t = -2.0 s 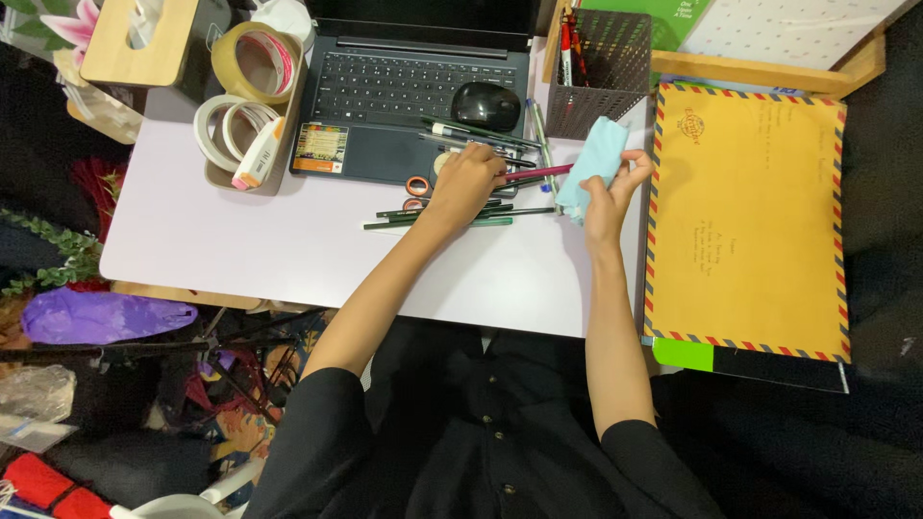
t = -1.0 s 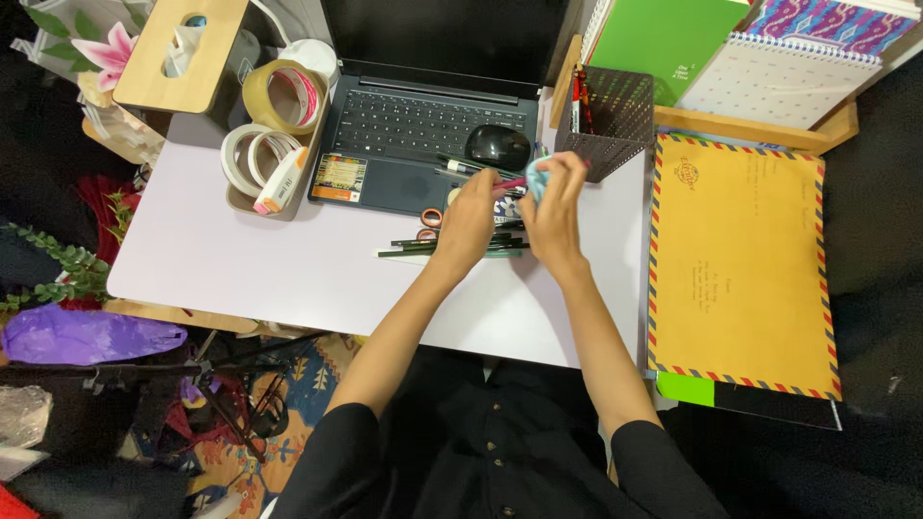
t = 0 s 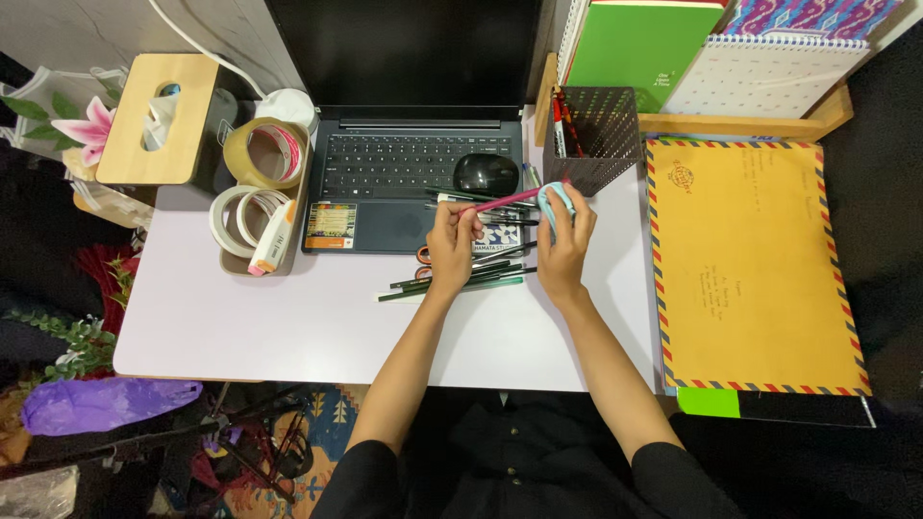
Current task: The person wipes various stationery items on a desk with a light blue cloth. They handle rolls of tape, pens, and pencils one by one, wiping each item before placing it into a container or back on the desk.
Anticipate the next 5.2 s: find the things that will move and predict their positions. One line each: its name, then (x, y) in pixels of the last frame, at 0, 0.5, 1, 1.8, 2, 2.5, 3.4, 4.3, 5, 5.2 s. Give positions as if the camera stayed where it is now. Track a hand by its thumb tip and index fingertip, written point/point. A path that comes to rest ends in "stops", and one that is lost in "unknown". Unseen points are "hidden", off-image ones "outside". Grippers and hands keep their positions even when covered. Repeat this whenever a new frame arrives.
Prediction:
light blue cloth: (555, 202) (559, 194) (563, 195) (639, 197) (639, 199) (608, 199) (533, 206) (546, 202) (534, 210) (509, 221)
magenta pen: (512, 199) (522, 188) (534, 197) (581, 144) hidden hidden hidden hidden hidden hidden
black pen with clear grip: hidden hidden hidden hidden hidden (507, 224) (501, 210) (503, 208) (513, 205) (515, 201)
left hand: (470, 211)/(474, 213) (464, 207)/(474, 232) (482, 213)/(486, 238) (554, 134)/(538, 119) (538, 164)/(521, 122) (481, 227)/(478, 218) stops
right hand: (544, 218)/(548, 192) (551, 216)/(550, 189) (555, 213)/(556, 188) (631, 201)/(648, 178) (630, 202)/(645, 179) (598, 207)/(609, 184) (527, 226)/(523, 201) (538, 222)/(536, 196) (527, 227)/(523, 203) (509, 238)/(500, 216)

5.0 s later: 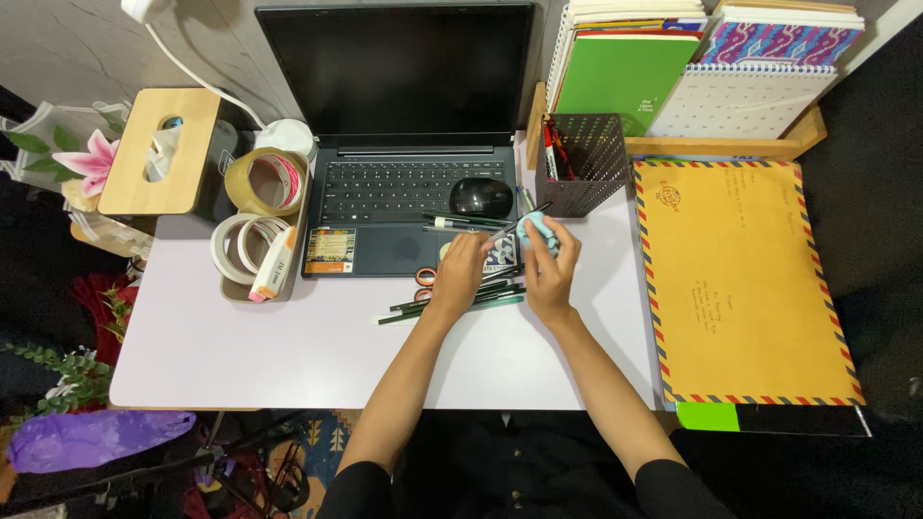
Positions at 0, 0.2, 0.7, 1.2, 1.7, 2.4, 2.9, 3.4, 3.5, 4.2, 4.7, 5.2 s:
light blue cloth: (537, 229) (513, 240) (527, 231) (550, 226) (545, 228) (548, 225) (541, 231) (563, 222) (583, 219) (608, 217) (591, 220) (575, 226)
black pen with clear grip: (516, 225) (519, 222) (514, 233) (515, 236) (512, 234) (510, 231) (515, 235) (504, 216) (511, 195) (573, 156) stops
slim clear pen: hidden hidden (471, 229) (471, 229) (471, 229) (471, 229) (471, 229) (471, 229) (471, 229) (471, 229) (471, 229) (505, 230)
left hand: (491, 246)/(487, 238) (491, 247)/(487, 240) (494, 248)/(490, 244) (494, 247)/(491, 247) (490, 244)/(487, 250) (500, 250)/(493, 248) (500, 252)/(496, 249) (483, 235)/(479, 242) (483, 222)/(484, 227) (525, 171)/(520, 138) (466, 233)/(463, 229) (467, 228)/(465, 227)
right hand: (531, 246)/(527, 223) (513, 258)/(504, 236) (521, 251)/(517, 228) (539, 242)/(540, 219) (533, 242)/(535, 220) (536, 239)/(538, 218) (530, 245)/(531, 224) (552, 237)/(556, 213) (570, 229)/(578, 207) (597, 222)/(609, 201) (580, 227)/(587, 206) (563, 233)/(569, 212)

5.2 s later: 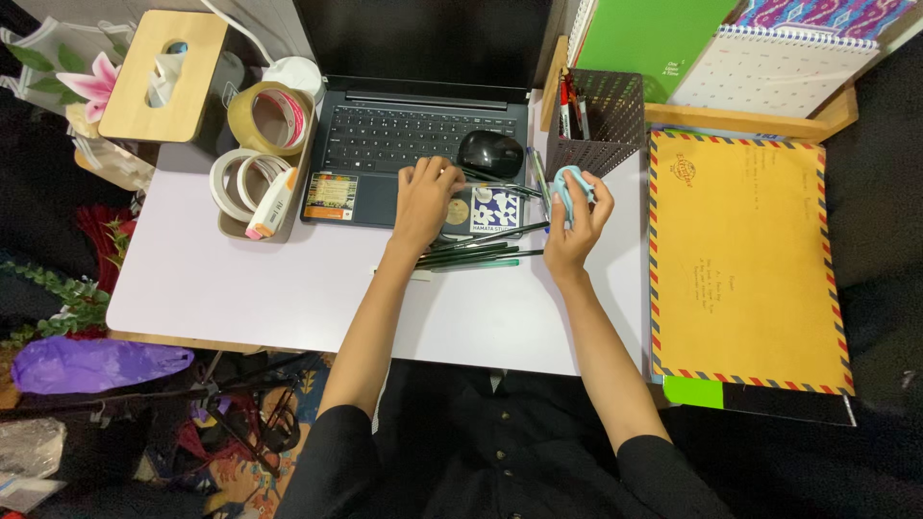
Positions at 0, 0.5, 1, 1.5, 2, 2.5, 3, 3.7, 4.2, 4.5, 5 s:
light blue cloth: (571, 189) (539, 191) (522, 201) (532, 201) (524, 217) (495, 237) (493, 238) (530, 207) (543, 206) (600, 195) (605, 195)
slim clear pen: (499, 187) (493, 187) (519, 179) (527, 190) (530, 188) (486, 233) (466, 202) (491, 207) (520, 218) (561, 123) (577, 115)
left hand: (461, 184)/(459, 181) (471, 193)/(467, 185) (491, 209)/(491, 197) (503, 224)/(508, 206) (499, 223)/(503, 208) (482, 200)/(487, 202) (451, 173)/(452, 179) (476, 208)/(465, 198) (521, 221)/(515, 208) (552, 124)/(543, 111) (578, 105)/(560, 73)
right hand: (559, 196)/(567, 174) (529, 206)/(529, 179) (531, 196)/(524, 174) (542, 194)/(534, 173) (528, 203)/(514, 199) (487, 228)/(477, 230) (479, 233)/(475, 235) (525, 197)/(516, 202) (539, 192)/(542, 190) (608, 182)/(607, 176) (613, 182)/(607, 179)

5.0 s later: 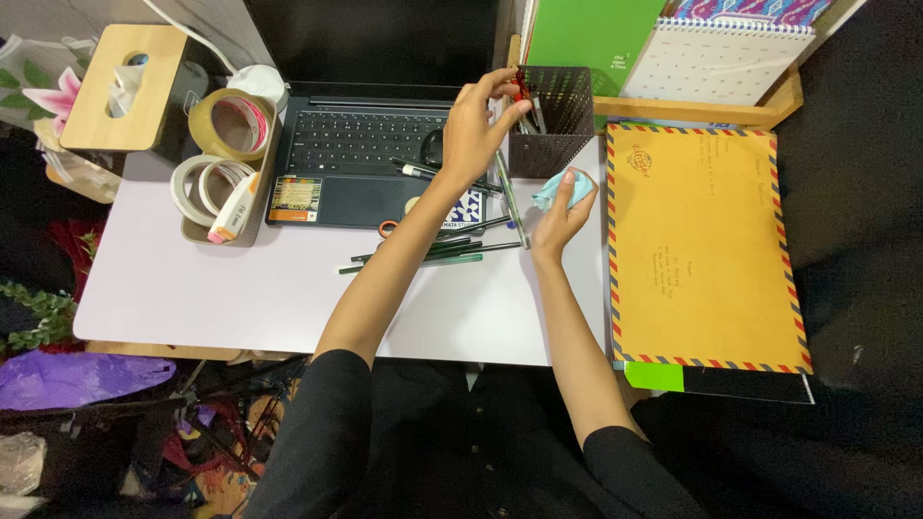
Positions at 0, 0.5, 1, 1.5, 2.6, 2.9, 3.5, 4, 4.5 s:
light blue cloth: (565, 190) (557, 185) (551, 190) (546, 190) (543, 198) (513, 204) (506, 205) (477, 223) (465, 235)
dark pen with white cap: (441, 177) (441, 177) (461, 183) (462, 183) (519, 191) (525, 182) (530, 177) (494, 193) (444, 184)
left hand: (526, 102)/(507, 71) (457, 164)/(454, 150) (438, 182)/(439, 176) (440, 182)/(439, 178) (486, 212)/(481, 198) (484, 209)/(485, 192) (479, 209)/(477, 199) (458, 189)/(467, 186) (439, 180)/(443, 176)
right hand: (572, 177)/(567, 174) (566, 173)/(566, 168) (560, 176)/(562, 171) (558, 180)/(568, 174) (553, 182)/(542, 179) (519, 187)/(513, 185) (503, 195)/(501, 189) (469, 210)/(470, 203) (454, 226)/(454, 219)

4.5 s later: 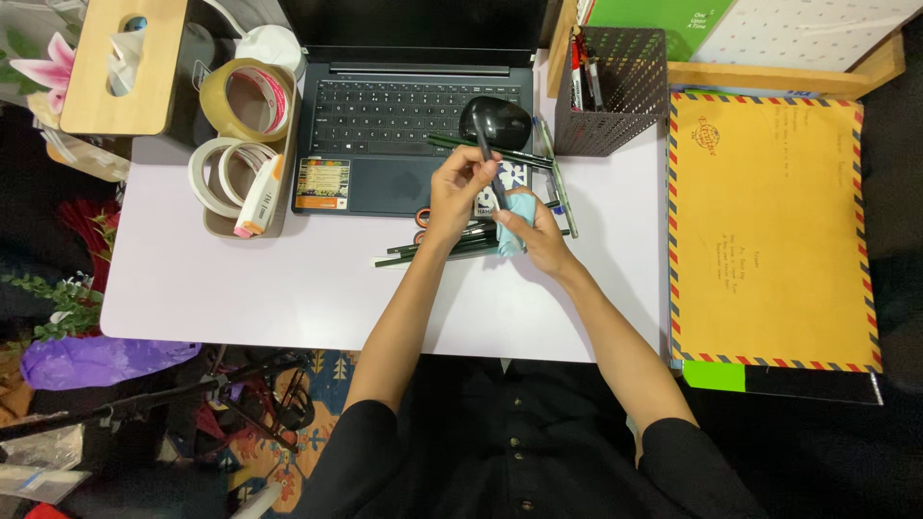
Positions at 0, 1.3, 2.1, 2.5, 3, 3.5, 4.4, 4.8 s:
light blue cloth: (515, 223) (577, 191) (668, 189) (665, 186) (653, 184) (646, 181) (558, 186) (579, 187)
dark pen with white cap: (490, 166) (540, 185) (577, 78) (597, 85) stops
dark green pencil: (489, 153) (489, 153) (489, 153) (489, 153) (503, 154) (504, 152) (543, 169) (563, 176)
left hand: (492, 164)/(496, 159) (539, 206)/(538, 188) (611, 90)/(608, 72) (598, 113)/(550, 35) (510, 160)/(511, 153) (508, 162)/(507, 152) (528, 188)/(545, 173) (535, 193)/(553, 178)
right hand: (504, 214)/(503, 205) (594, 169)/(570, 166) (701, 175)/(682, 171) (694, 173)/(677, 168) (679, 169)/(662, 165) (672, 167)/(654, 164) (567, 180)/(568, 159) (586, 178)/(584, 168)

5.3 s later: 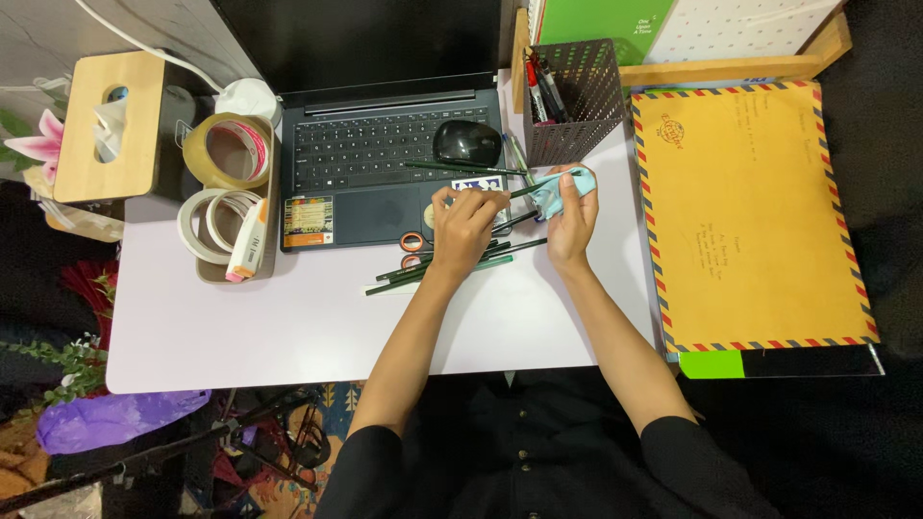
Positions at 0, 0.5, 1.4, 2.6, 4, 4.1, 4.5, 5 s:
light blue cloth: (562, 192) (581, 184) (591, 183) (589, 181) (527, 206) (532, 204) (566, 191) (559, 194)
dark green pencil: (532, 189) (531, 185) (550, 178) (520, 171) (528, 186) (528, 190) stops
left hand: (502, 206)/(508, 197) (496, 198)/(494, 190) (496, 201)/(489, 185) (451, 183)/(454, 176) (502, 211)/(506, 190) stops
right hand: (570, 178)/(563, 171) (590, 172)/(584, 163) (604, 170)/(596, 162) (600, 167)/(593, 161) (533, 195)/(529, 184) (539, 192)/(534, 183) (573, 178)/(572, 171) (530, 189)/(563, 173)

